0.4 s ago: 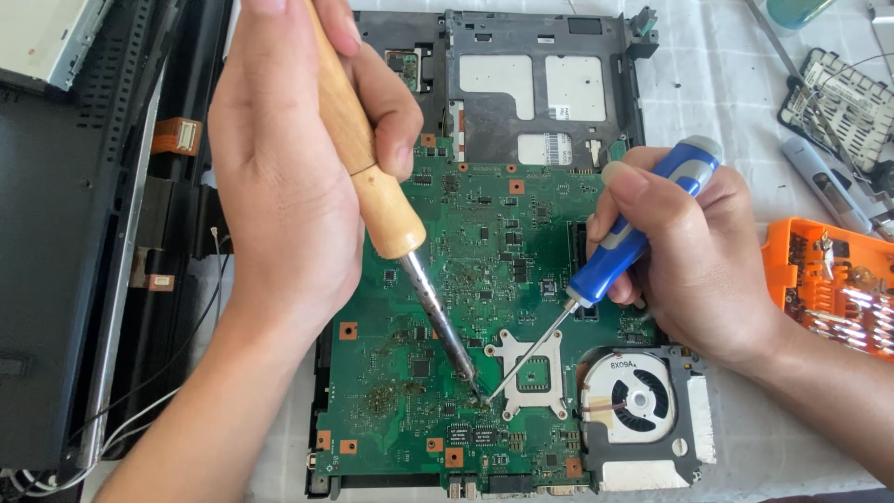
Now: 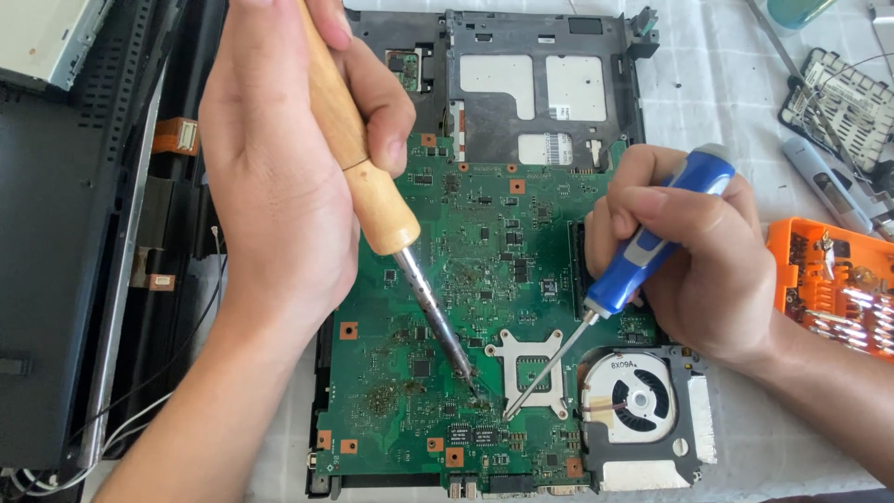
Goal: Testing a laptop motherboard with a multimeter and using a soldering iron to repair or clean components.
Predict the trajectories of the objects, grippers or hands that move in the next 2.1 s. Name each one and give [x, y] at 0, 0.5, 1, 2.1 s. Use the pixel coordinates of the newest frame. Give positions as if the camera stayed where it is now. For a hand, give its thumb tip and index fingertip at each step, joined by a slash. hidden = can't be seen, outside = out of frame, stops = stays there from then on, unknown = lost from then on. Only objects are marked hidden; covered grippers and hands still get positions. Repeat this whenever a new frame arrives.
left hand: outside/[338, 58] outside/[334, 55] [276, 5]/[330, 54] [302, 13]/[367, 70]
right hand: [638, 199]/[627, 236] [642, 196]/[631, 229] [623, 175]/[630, 225] [612, 186]/[627, 236]

